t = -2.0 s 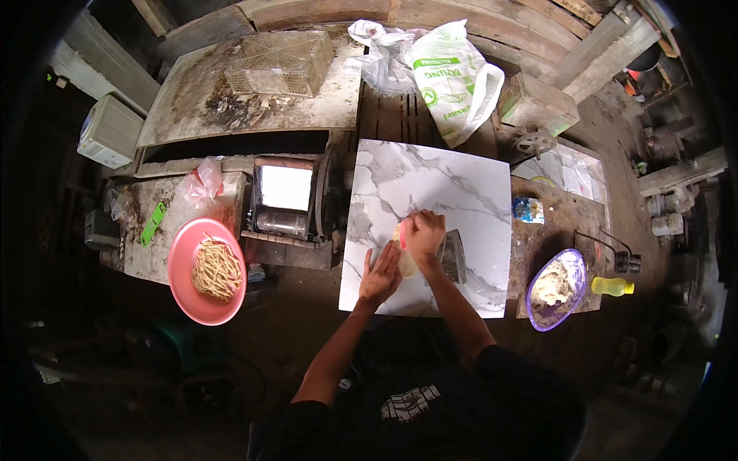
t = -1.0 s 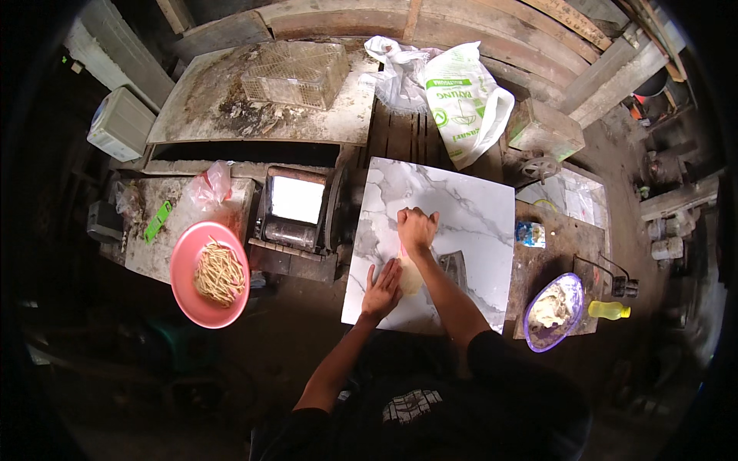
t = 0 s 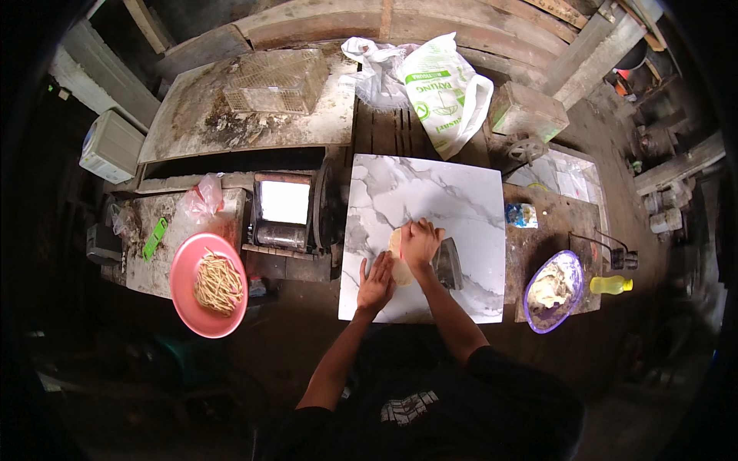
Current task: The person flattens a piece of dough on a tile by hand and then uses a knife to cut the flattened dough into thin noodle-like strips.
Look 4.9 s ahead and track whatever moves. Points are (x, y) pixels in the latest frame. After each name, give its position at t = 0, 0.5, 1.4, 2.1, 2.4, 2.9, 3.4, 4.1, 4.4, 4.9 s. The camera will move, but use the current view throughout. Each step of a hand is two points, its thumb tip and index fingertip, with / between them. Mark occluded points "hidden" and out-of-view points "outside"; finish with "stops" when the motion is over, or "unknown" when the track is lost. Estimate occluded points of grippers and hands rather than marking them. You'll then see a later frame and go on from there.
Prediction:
right hand: (410, 226)/(411, 234) (410, 214)/(411, 223) (407, 227)/(408, 235) (402, 221)/(403, 230) (403, 213)/(404, 222) (397, 229)/(400, 236) (409, 211)/(410, 221) (398, 233)/(402, 234) (391, 255)/(396, 257) (420, 247)/(421, 257)

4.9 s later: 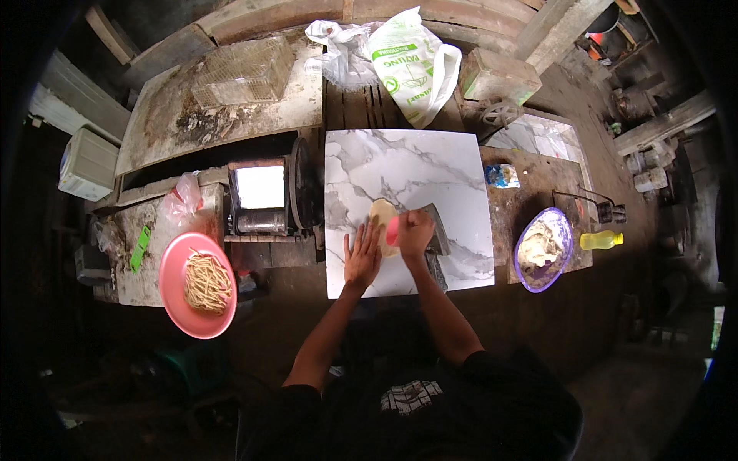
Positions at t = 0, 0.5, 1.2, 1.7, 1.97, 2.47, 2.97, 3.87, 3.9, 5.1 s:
pink plastic cup: (394, 232) hidden hidden hidden (372, 251) hidden hidden (365, 236) (368, 229) (446, 205)
flat piece of dough: (383, 227) (381, 225) (378, 223) (378, 224) (388, 224) (384, 217) (380, 217) (376, 244) (376, 245) (388, 229)
left hand: (376, 252)/(375, 230) (356, 250)/(354, 233) (343, 257)/(342, 240) (339, 262)/(340, 247) (344, 257)/(344, 240) (369, 254)/(359, 230) (364, 254)/(359, 232) (363, 255)/(361, 232) (363, 256)/(361, 232) (388, 232)/(379, 211)
right hand: (402, 220)/(404, 230) (374, 241)/(386, 244) (369, 242)/(376, 244) (378, 249)/(384, 250) (354, 236)/(359, 237) (374, 230)/(379, 236) (370, 220)/(375, 226) (372, 211)/(377, 220) (372, 210)/(377, 218) (458, 210)/(451, 225)

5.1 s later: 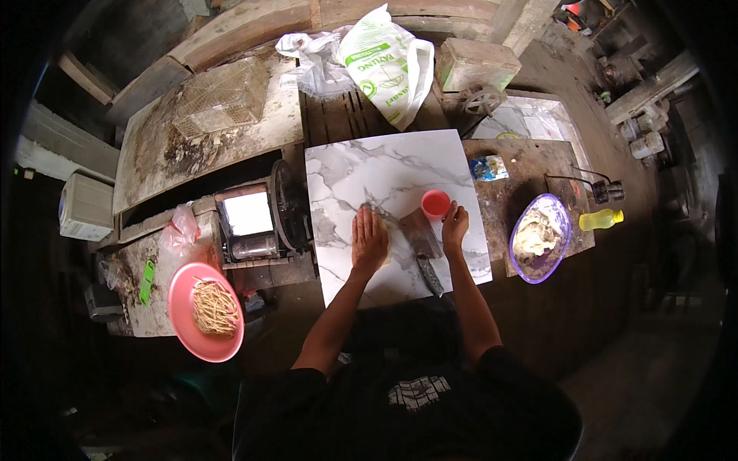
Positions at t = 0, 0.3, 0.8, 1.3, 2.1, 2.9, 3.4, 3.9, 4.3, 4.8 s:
metal cleaver: (421, 239) (421, 239) (404, 236) (409, 233) (360, 201) (361, 216) stops
left hand: (385, 236)/(373, 216) (369, 226)/(353, 207) (353, 265)/(342, 245) (370, 257)/(368, 242) (386, 243)/(372, 225) unknown
right hand: (453, 206)/(448, 221) (438, 203)/(432, 210) (386, 271)/(389, 251) (414, 254)/(417, 240) (381, 208)/(381, 201) (382, 217)/(383, 214) (381, 220)/(379, 217) stops

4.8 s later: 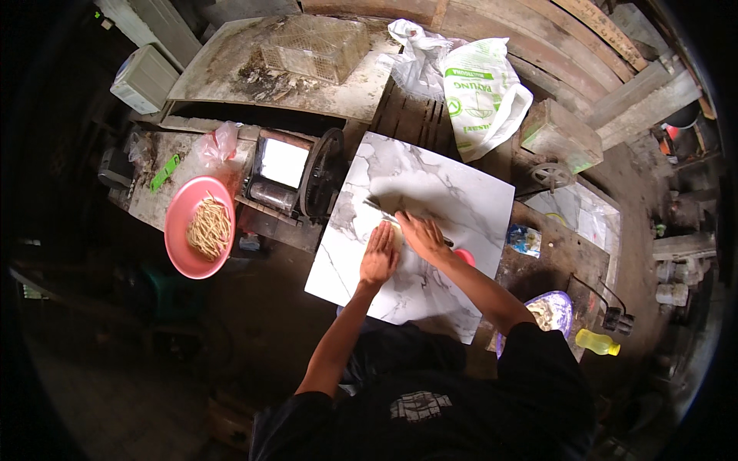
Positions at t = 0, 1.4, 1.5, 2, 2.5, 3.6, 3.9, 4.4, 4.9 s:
metal cleaver: (386, 213) (410, 233) (412, 244) (421, 250) (421, 246) (428, 256) (426, 259) (413, 253) (422, 219)
left hand: (395, 255)/(391, 231) (368, 237)/(369, 212) (375, 245)/(379, 219) (402, 254)/(409, 231) (403, 261)/(409, 235) (403, 258)/(408, 233) (403, 257)/(408, 233) (405, 256)/(411, 232) (396, 254)/(396, 230)
right hand: (407, 231)/(401, 225) (407, 259)/(412, 255) (407, 268)/(413, 264) (404, 273)/(414, 267) (408, 268)/(418, 262) (412, 278)/(421, 270) (411, 281)/(422, 275) (405, 277)/(413, 267) (423, 244)/(428, 233)

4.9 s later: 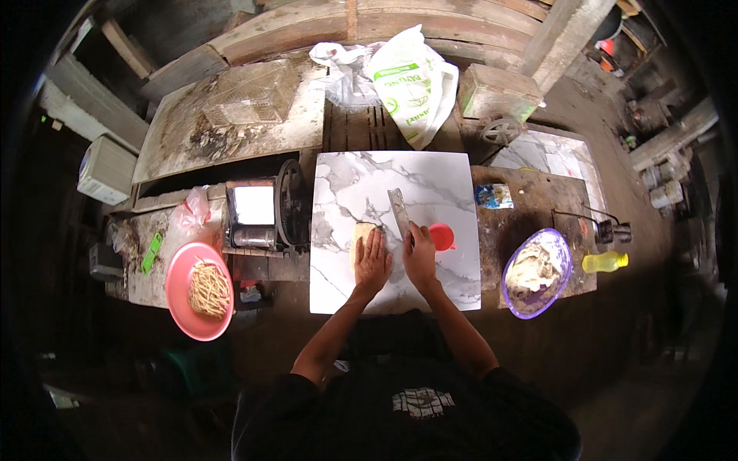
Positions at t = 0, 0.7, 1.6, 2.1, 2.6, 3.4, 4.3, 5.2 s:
metal cleaver: (400, 217) (380, 219) (361, 283) (361, 266) (365, 290) (380, 272) (413, 253) (399, 236)
left hand: (390, 258)/(382, 236) (370, 246)/(363, 226) (328, 276)/(327, 263) (320, 268)/(323, 260) (320, 274)/(324, 266) (336, 264)/(338, 253) (391, 286)/(385, 261) (380, 263)/(372, 242)
right hand: (409, 239)/(410, 227) (397, 237)/(396, 225) (381, 288)/(378, 284) (381, 276)/(378, 273) (387, 290)/(381, 287) (399, 283)/(395, 276) (420, 272)/(423, 263) (405, 260)/(408, 245)

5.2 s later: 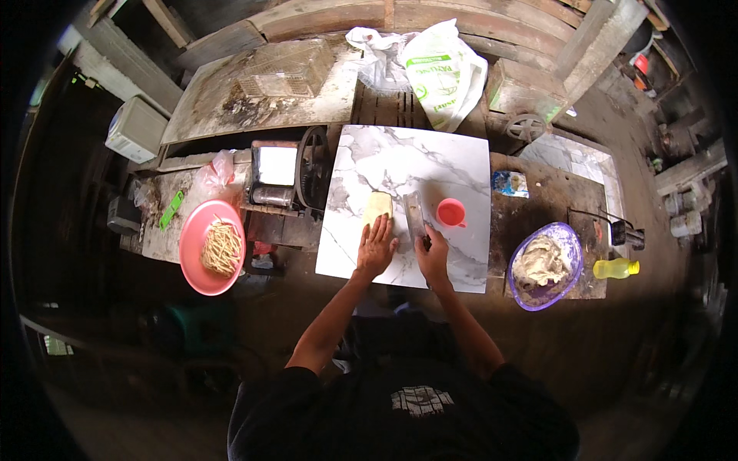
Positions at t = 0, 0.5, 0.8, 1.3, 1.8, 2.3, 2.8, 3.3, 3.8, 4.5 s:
metal cleaver: (415, 220) (371, 211) (365, 202) (375, 213) (374, 221) (368, 221) (375, 221) (362, 225) (360, 222) (341, 230)
left hand: (394, 245)/(388, 223) (374, 225)/(370, 218) (368, 221)/(369, 224) (371, 232)/(370, 231) (372, 245)/(369, 236) (368, 242)/(366, 241) (372, 243)/(371, 241) (364, 248)/(363, 250) (358, 243)/(358, 242) (339, 246)/(338, 250)
right hand: (418, 244)/(423, 230) (373, 249)/(378, 224) (361, 258)/(372, 224) (408, 236)/(409, 216) (394, 248)/(389, 223) (391, 244)/(387, 220) (391, 244)/(387, 219) (386, 242)/(385, 219) (382, 236)/(383, 214) (372, 236)/(383, 211)

